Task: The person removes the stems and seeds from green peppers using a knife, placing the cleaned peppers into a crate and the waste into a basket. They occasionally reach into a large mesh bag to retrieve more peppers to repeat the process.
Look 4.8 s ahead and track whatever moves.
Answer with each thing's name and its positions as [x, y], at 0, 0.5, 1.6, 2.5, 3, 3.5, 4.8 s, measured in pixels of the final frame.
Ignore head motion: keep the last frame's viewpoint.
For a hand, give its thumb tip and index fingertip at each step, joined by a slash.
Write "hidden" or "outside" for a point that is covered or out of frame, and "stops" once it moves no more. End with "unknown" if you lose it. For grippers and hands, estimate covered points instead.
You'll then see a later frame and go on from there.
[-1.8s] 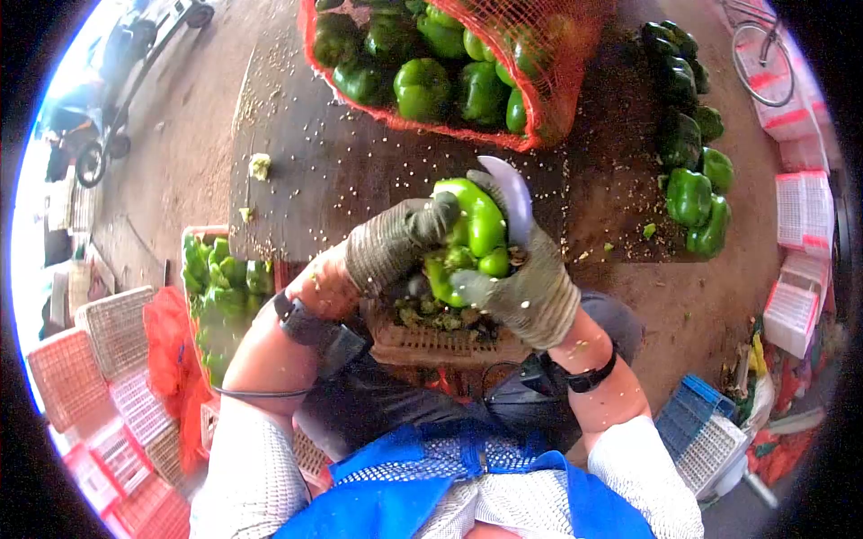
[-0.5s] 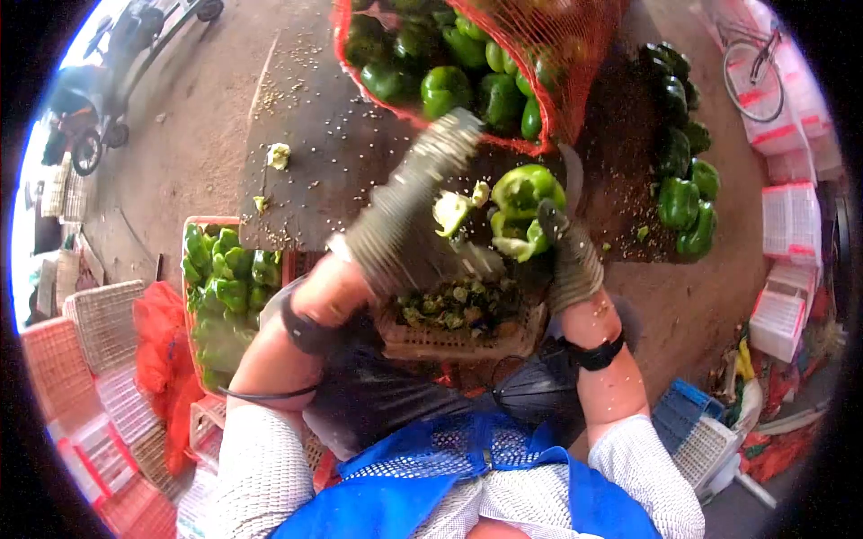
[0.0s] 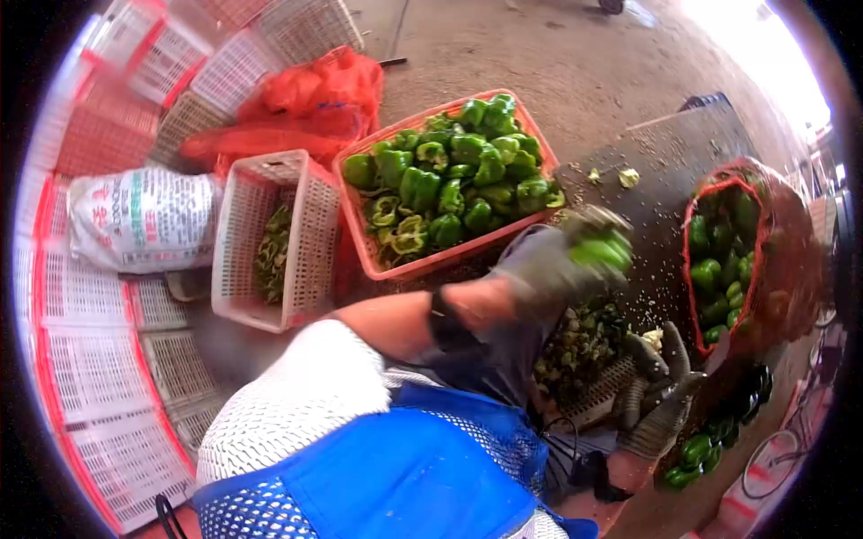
curved knife: [715, 358] [682, 348] [707, 391] [687, 409] [680, 413] [676, 404] [663, 321]
green pepper: [600, 252] [364, 167] hidden hidden hidden hidden hidden
green pepper: [707, 276] [707, 276] [707, 276] [707, 276] [685, 290] [697, 308] [720, 306]
left hand: [606, 272]/[611, 229] [391, 177]/[375, 146] [373, 218]/[367, 227] [711, 288]/[727, 278] [685, 310]/[708, 299] [701, 319]/[721, 307] [750, 297]/[745, 303]
right hand: [699, 374]/[678, 350] [666, 348]/[644, 334] [680, 393]/[669, 377] [682, 402]/[687, 390] [675, 411]/[670, 400] [661, 396]/[660, 391] [644, 341]/[642, 335]

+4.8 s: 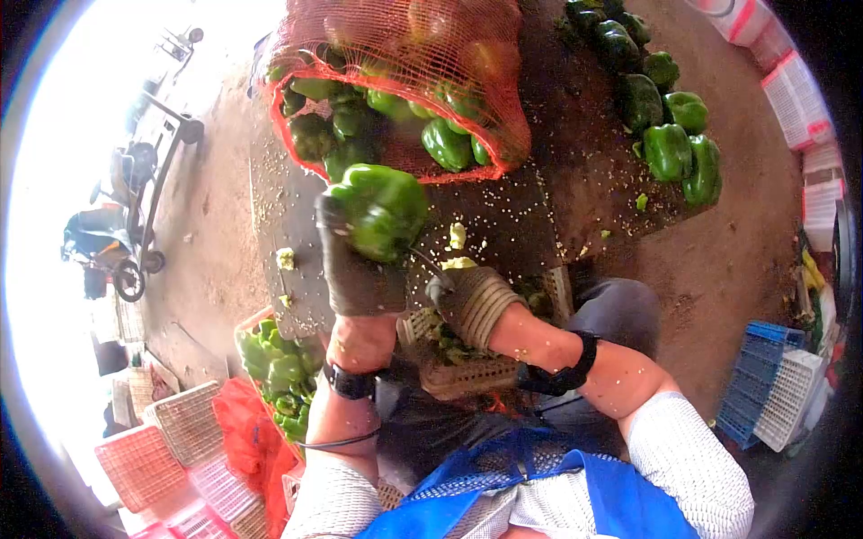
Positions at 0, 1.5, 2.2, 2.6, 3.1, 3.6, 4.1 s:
curved knife: [425, 260] [542, 173] hidden hidden hidden hidden [472, 237]
green pepper: [379, 210] [512, 233] [560, 237] [533, 229] [461, 272] [418, 259] [462, 284]
green pepper half: hidden [403, 238] [251, 449] [288, 460] hidden hidden hidden
left hand: [324, 202]/[359, 177] [329, 213]/[396, 199] [222, 450]/[230, 430] [296, 454]/[277, 455] [285, 435]/[278, 443] [286, 436]/[287, 439] [286, 375]/[276, 352]
right hand: [440, 300]/[436, 296] [513, 237]/[485, 194] [533, 282]/[523, 243] [539, 275]/[526, 234] [445, 317]/[443, 270] [399, 329]/[412, 288] [436, 312]/[431, 255]

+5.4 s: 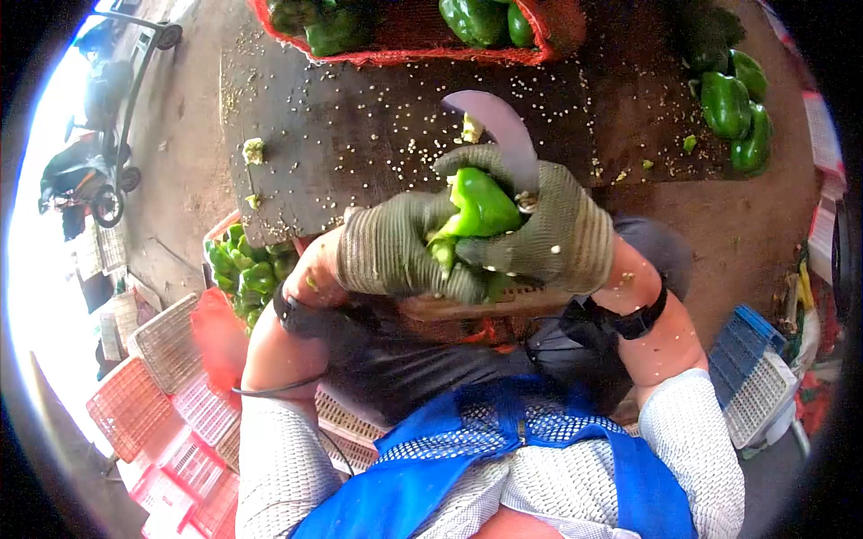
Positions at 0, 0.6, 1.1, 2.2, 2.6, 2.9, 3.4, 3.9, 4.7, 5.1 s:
curved knife: [510, 137] [596, 79] hidden hidden [289, 280] [542, 174] [641, 87] [605, 123] [513, 150] [502, 132]
green pepper: [479, 209] [530, 141] [416, 315] hidden hidden hidden hidden hidden hidden hidden
green pepper: [290, 13] [290, 13] [290, 13] [290, 13] [290, 13] [290, 13] outside [322, 33] [418, 117] [441, 113]
pale pepper core: [442, 251] [493, 253] hidden hidden hidden hidden hidden hidden hidden hidden
left hand: [475, 310]/[505, 250] [456, 272]/[475, 223] [371, 396]/[347, 381] [271, 356]/[254, 356] [281, 347]/[259, 350] [245, 343]/[231, 344] outside [334, 29]/[339, 20] [473, 161]/[371, 57] [505, 154]/[437, 40]
right hand: [465, 237]/[458, 177] [553, 120]/[531, 123] [503, 296]/[496, 235] [327, 319]/[330, 277] [305, 334]/[319, 291] [479, 231]/[457, 221] [580, 116]/[588, 76] [575, 157]/[557, 96] [493, 203]/[479, 160] [469, 183]/[475, 175]

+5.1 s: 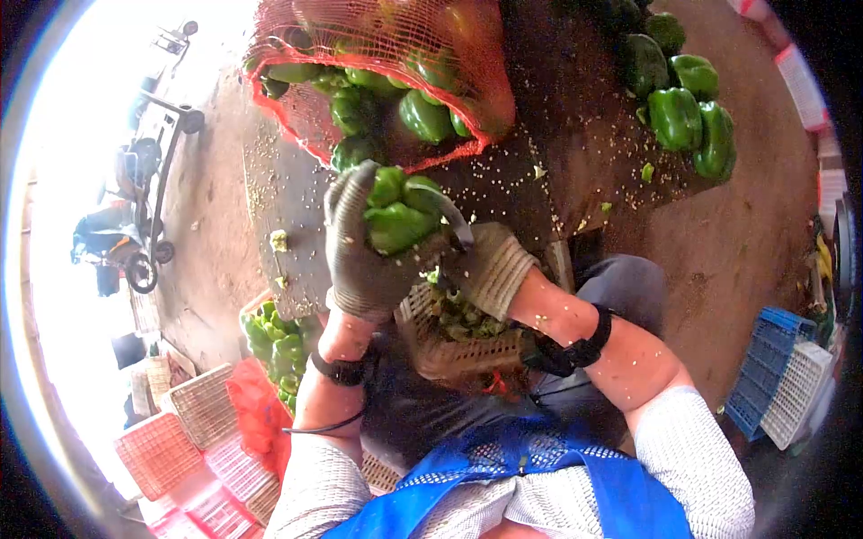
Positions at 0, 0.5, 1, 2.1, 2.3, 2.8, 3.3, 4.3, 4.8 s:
curved knife: [452, 216] [424, 239] [445, 209] [457, 194] [448, 180] [448, 176] [510, 140] hidden hidden
green pepper: [401, 210] [374, 207] [333, 237] [405, 250] [411, 217] [376, 239] [446, 212] [386, 358] [380, 297]
green pepper half: hidden hidden hidden hidden hidden [369, 211] [244, 230] [305, 435] hidden
left hand: [441, 236]/[373, 169] [341, 186]/[357, 167] [325, 204]/[364, 193] [418, 229]/[413, 197] [395, 198]/[406, 189] [330, 183]/[360, 177] [214, 260]/[234, 226] [303, 429]/[289, 432] [302, 420]/[292, 421]
right hand: [429, 260]/[438, 252] [418, 267]/[409, 254] [423, 257]/[416, 212] [426, 283]/[434, 170] [415, 255]/[426, 171] [410, 257]/[415, 165] [495, 204]/[480, 195] [378, 326]/[389, 288] [427, 296]/[430, 259]

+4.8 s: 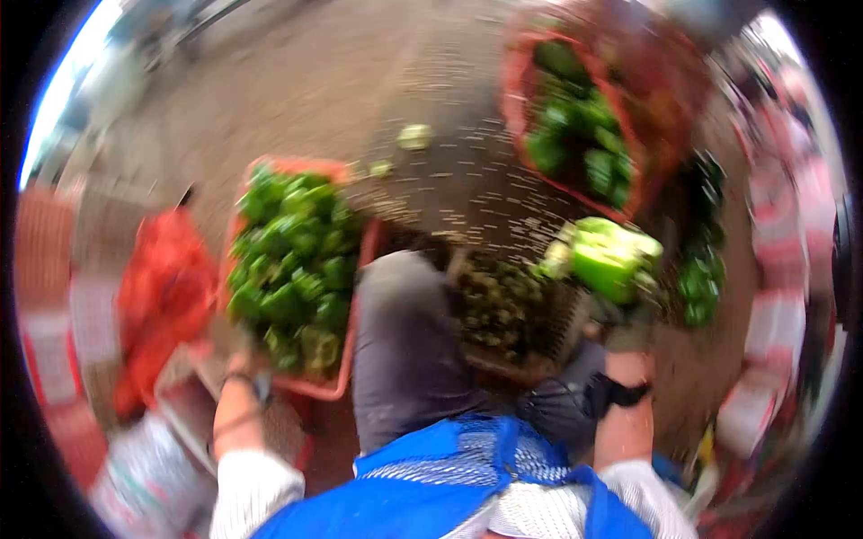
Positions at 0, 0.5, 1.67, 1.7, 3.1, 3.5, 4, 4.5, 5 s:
curved knife: hidden [643, 236] [647, 235] [646, 235] [610, 259] [633, 242] [671, 238] [675, 290] [663, 361]
green pepper: [612, 259] [608, 250] [624, 235] [624, 235] [601, 274] [617, 264] [638, 254] [632, 299] [603, 372]
pale pepper core: hidden hidden hidden hidden hidden [527, 301] [535, 249] [527, 239] [519, 228]
left hand: [227, 319]/[213, 313] [571, 260]/[566, 219] [624, 243]/[617, 232] [624, 240]/[616, 231] [612, 309]/[612, 298] [593, 294]/[597, 283] [601, 267]/[617, 220] [632, 300]/[638, 272] [593, 405]/[618, 317]
right hand: [638, 277]/[619, 259] [618, 263]/[613, 224] [627, 264]/[634, 214] [624, 262]/[635, 213] [587, 300]/[592, 243] [615, 280]/[608, 237] [654, 258]/[637, 241] [657, 319]/[634, 289] [585, 394]/[621, 341]

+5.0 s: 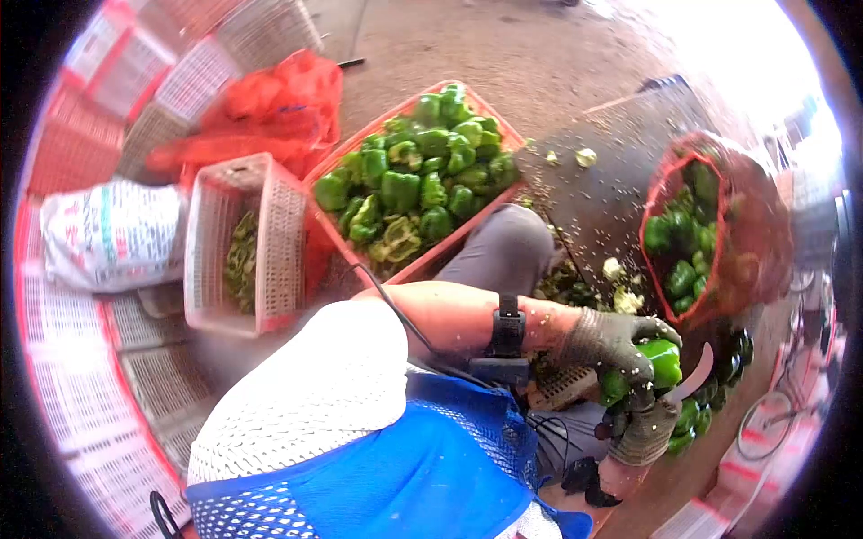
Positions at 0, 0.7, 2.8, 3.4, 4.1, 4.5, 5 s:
curved knife: [693, 376] [676, 333] [687, 365] [671, 340] [681, 334] [694, 337] [668, 347]
green pepper: [650, 367] [328, 184] hidden hidden hidden hidden hidden
green pepper: hidden hidden [687, 182] [692, 318] [691, 277] [680, 323] [649, 332]
left hand: [639, 381]/[672, 339] [370, 214]/[364, 175] [698, 163]/[704, 174] [681, 329]/[697, 307] [702, 264]/[699, 245] [684, 318]/[684, 301] [670, 324]/[654, 326]
right hand: [638, 370]/[666, 356] [634, 339]/[625, 332] [681, 360]/[677, 352] [659, 341]/[661, 328] [668, 325]/[665, 315] [690, 332]/[692, 315] [650, 348]/[666, 327]

